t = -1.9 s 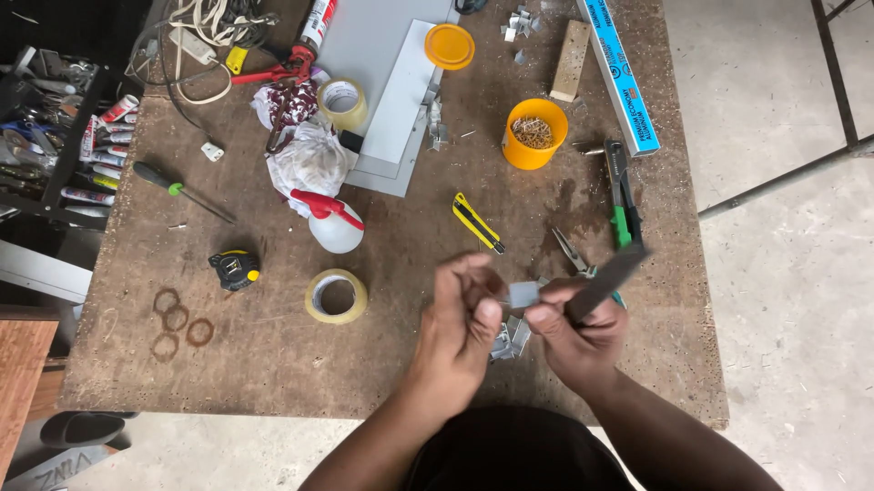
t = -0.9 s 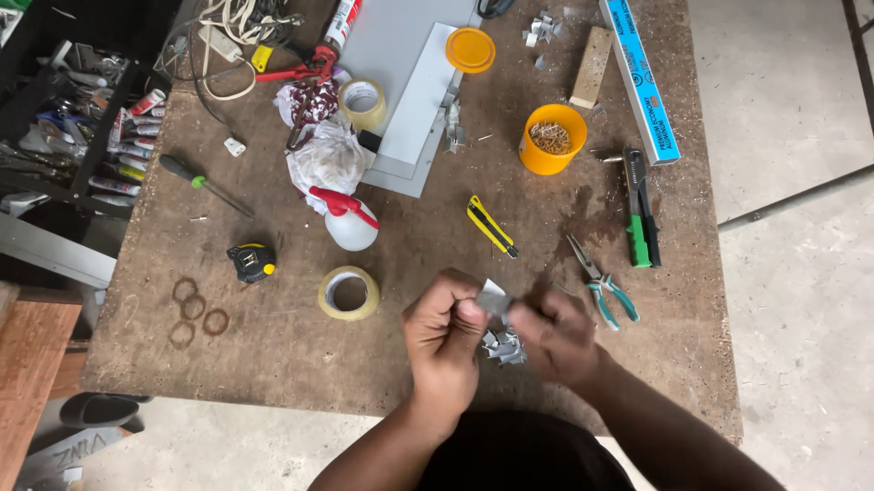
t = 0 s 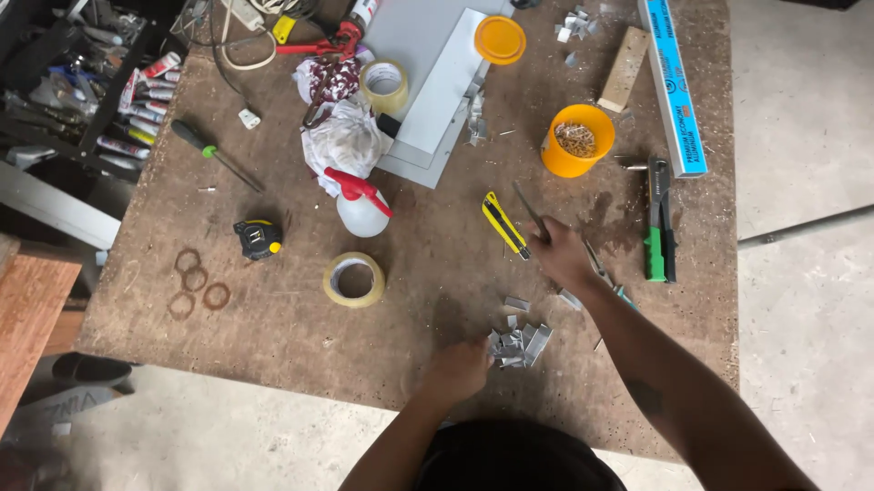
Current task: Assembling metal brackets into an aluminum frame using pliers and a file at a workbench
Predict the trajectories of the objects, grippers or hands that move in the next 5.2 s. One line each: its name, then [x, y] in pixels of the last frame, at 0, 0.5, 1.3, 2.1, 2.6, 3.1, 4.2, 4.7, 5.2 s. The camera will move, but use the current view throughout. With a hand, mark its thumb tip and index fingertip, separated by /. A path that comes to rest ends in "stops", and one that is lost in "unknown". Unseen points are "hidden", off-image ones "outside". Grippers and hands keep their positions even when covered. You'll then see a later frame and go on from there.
flat metal file: [533, 215] [450, 111] [485, 154] [805, 275] [600, 282] [568, 311] stops
teal-handled needle-nose pliers: [608, 280] [608, 280] [608, 280] [608, 280] [608, 280] [618, 297] [651, 336] [585, 392] [588, 417]
small aluminum angle bracket: hidden hidden [488, 246] [556, 291] [518, 296] [456, 286] [461, 303] [510, 291] [525, 324]
left hand: [491, 358]/[482, 358] [480, 364]/[475, 344] [479, 260]/[480, 247] [542, 282]/[549, 289] [510, 291]/[522, 304] [450, 290]/[455, 303] [445, 299]/[457, 315] [489, 290]/[515, 284] [511, 312]/[511, 331]
right hand: [528, 236]/[532, 235] [468, 149]/[469, 127] [483, 255]/[499, 262] [566, 277]/[578, 291] [572, 295]/[574, 285] [621, 325]/[628, 300] [630, 405]/[584, 351] [626, 460]/[579, 438] [646, 487]/[602, 476]

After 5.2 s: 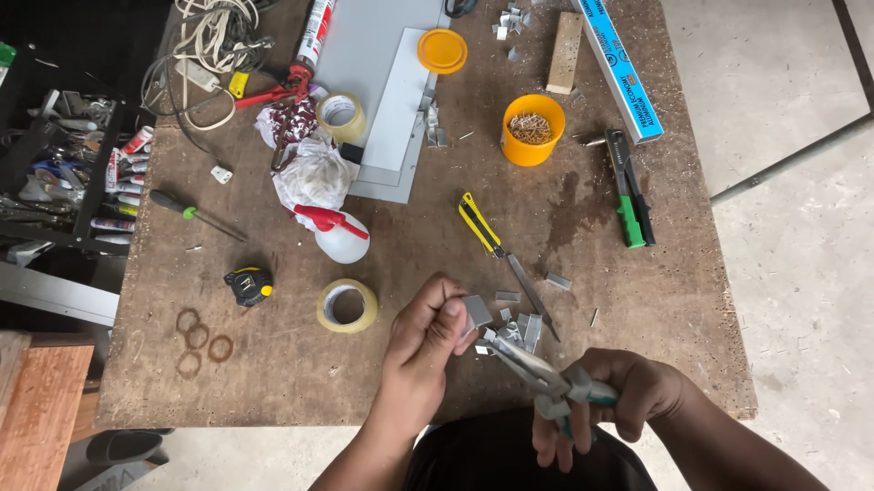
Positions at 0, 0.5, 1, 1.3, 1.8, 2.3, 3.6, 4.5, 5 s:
flat metal file: [531, 293] [531, 293] [531, 293] [531, 293] [531, 293] [531, 293] [543, 281] [528, 317] [538, 276]
teal-handled needle-nose pliers: [554, 386] [560, 380] [564, 377] [558, 395] [552, 372] [579, 289] [607, 274] stops
small aluminum angle bracket: [475, 311] [488, 321] [492, 330] [486, 316] [470, 303] [431, 290] [466, 307] [488, 295] [473, 282]
left hand: [457, 303]/[467, 320] [474, 308]/[468, 339] [491, 317]/[472, 341] [468, 310]/[471, 326] [454, 292]/[456, 305] [414, 296]/[431, 300] [454, 312]/[465, 321] [469, 298]/[480, 317] [457, 283]/[469, 301]
right hand: [625, 442]/[583, 441] [639, 427]/[594, 432] [637, 412]/[606, 416] [611, 442]/[597, 438] [609, 445]/[582, 435] [608, 361]/[579, 339] [546, 285]/[550, 288] [541, 319]/[538, 313] [532, 289]/[524, 282]

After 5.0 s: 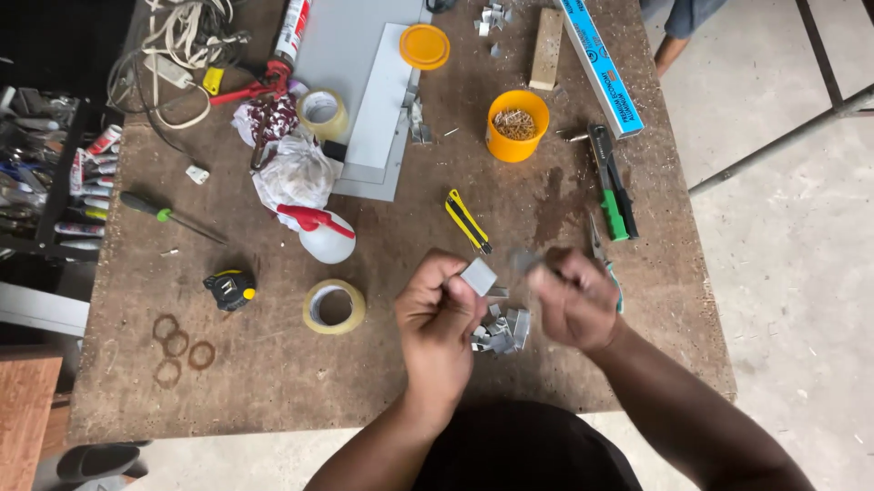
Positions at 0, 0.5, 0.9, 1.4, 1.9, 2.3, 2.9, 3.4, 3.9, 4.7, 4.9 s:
flat metal file: [544, 269] [504, 301] [497, 316] [507, 325] [530, 307] [513, 290] [532, 288] [544, 289] [469, 338] [481, 287] [529, 239]
small aluminum angle bracket: [478, 277] [464, 292] [475, 296] [473, 298] [469, 303] [460, 296] [497, 299] [486, 313] [429, 345] [406, 318] [439, 306]
left hand: [462, 278]/[473, 296] [450, 291]/[454, 304] [463, 307]/[461, 319] [451, 296]/[465, 307] [454, 312]/[462, 329] [452, 308]/[459, 318] [494, 312]/[484, 323] [475, 344]/[479, 333] [421, 350]/[432, 367] [400, 318]/[412, 329] [431, 306]/[436, 313]
right hand: [533, 283]/[527, 276] [509, 303]/[498, 312] [508, 310]/[496, 315] [517, 301]/[526, 304] [530, 308]/[517, 300] [524, 306]/[512, 290] [496, 322]/[507, 321] [497, 321]/[504, 330] [497, 356]/[484, 312] [496, 312]/[486, 292] [513, 258]/[517, 229]

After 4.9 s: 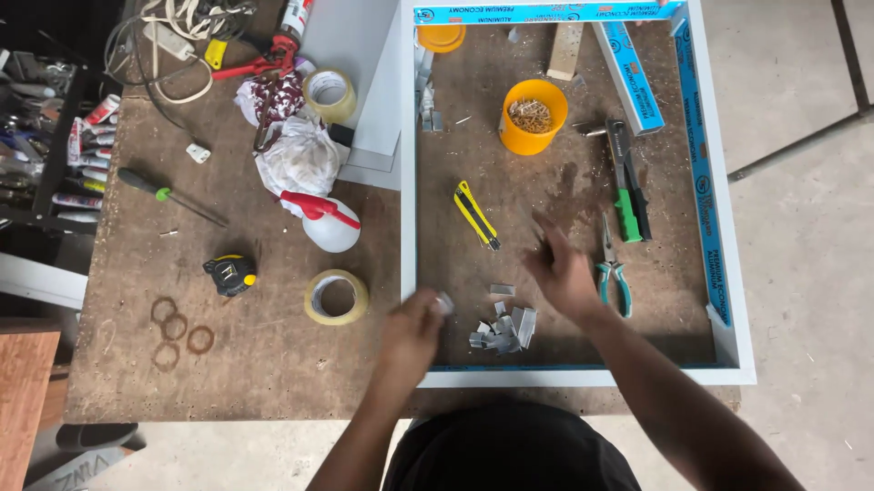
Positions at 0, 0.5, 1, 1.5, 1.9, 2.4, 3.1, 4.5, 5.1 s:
flat metal file: [541, 240] [454, 125] [458, 134] [463, 144] [500, 265] [514, 280] [499, 318] stops
small aluminum angle bracket: [442, 303] [475, 318] hidden hidden hidden hidden hidden hidden hidden
small aluminum angle bracket: hidden hidden hidden hidden [498, 278] [497, 297] [485, 340] stops
left hand: [435, 302]/[439, 309] [473, 322]/[469, 323] [469, 318]/[468, 298] [445, 312]/[448, 299] [455, 321]/[456, 311] [470, 318]/[474, 310] [484, 339]/[494, 328] stops
right hand: [521, 255]/[526, 225] [438, 145]/[446, 136] [439, 130]/[437, 132] [457, 153]/[457, 160] [503, 282]/[514, 287] [502, 300]/[525, 308] [492, 341]/[515, 346] [489, 338]/[510, 346] [486, 335]/[510, 341]

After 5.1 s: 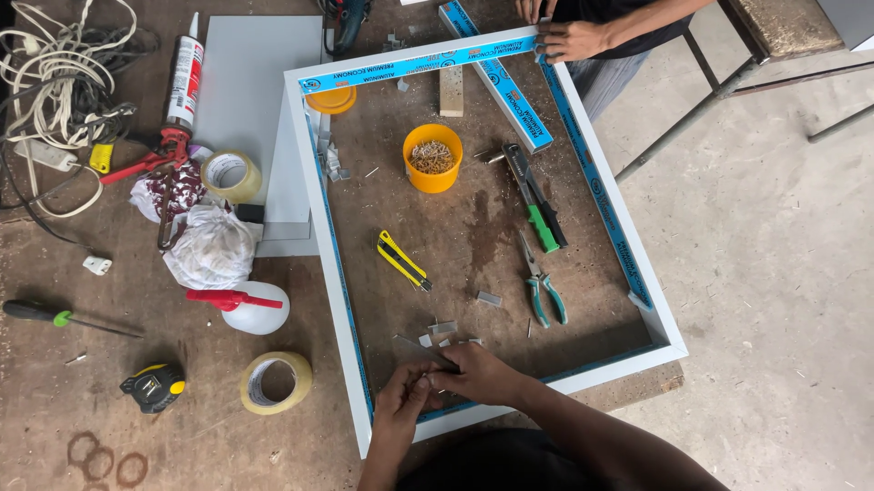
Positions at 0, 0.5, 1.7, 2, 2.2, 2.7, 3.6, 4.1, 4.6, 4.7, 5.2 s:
flat metal file: [432, 355] [430, 353] [428, 374] [439, 374] [440, 377] [436, 376] [442, 379] [446, 373] [441, 374] [439, 373] [424, 378]
small aluminum angle bracket: [432, 383] [429, 380] [424, 400] [431, 400] [433, 401] [429, 401] hidden hidden hidden hidden hidden
left hand: [425, 379]/[432, 366] [422, 376]/[425, 361] [423, 376]/[433, 373] [432, 380]/[438, 387] [433, 381]/[442, 384] [430, 382]/[437, 385] [434, 380]/[437, 386] [426, 372]/[438, 371] [423, 371]/[433, 376] [422, 372]/[433, 376] [417, 378]/[428, 367]
right hand: [428, 379]/[451, 379] [426, 377]/[448, 378] [429, 403]/[442, 400] [438, 403]/[455, 404] [438, 405]/[455, 405] [437, 405]/[454, 404] [436, 404]/[453, 403] [440, 393]/[442, 397] [438, 395]/[441, 400] [437, 395]/[440, 399] [428, 408]/[444, 403]

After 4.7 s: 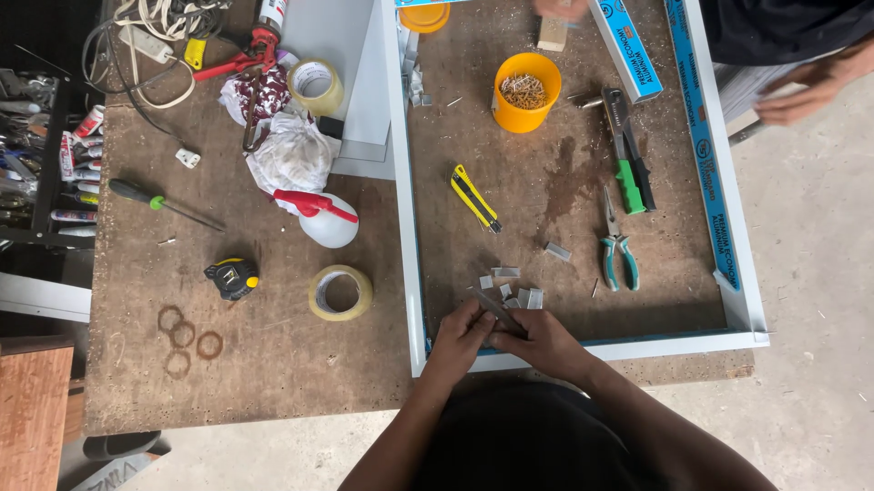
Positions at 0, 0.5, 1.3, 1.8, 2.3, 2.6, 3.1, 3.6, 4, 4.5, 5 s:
flat metal file: [500, 312] [485, 314] [492, 318] [489, 318] [552, 289] [543, 295] [528, 298] [503, 312] [490, 326] [480, 335] [465, 365]
small aluminum angle bracket: hidden hidden [485, 343] [480, 342] hidden hidden hidden [484, 339] [481, 350] [473, 357] [458, 386]
left hand: [484, 308]/[494, 314] [479, 313]/[491, 305] [488, 315]/[498, 312] [483, 315]/[495, 311] [377, 306]/[392, 305] [357, 331]/[371, 324] [360, 326]/[374, 317] [469, 352]/[477, 318] [488, 357]/[495, 340] [481, 368]/[473, 378] [468, 397]/[448, 404]
right hand: [495, 333]/[496, 338] [485, 342]/[502, 341] [490, 346]/[503, 345] [488, 345]/[503, 346] [535, 315]/[540, 320] [534, 315]/[536, 324] [523, 323]/[524, 326] [494, 337]/[516, 344] [486, 352]/[503, 357] [479, 360]/[493, 363] [466, 388]/[486, 391]

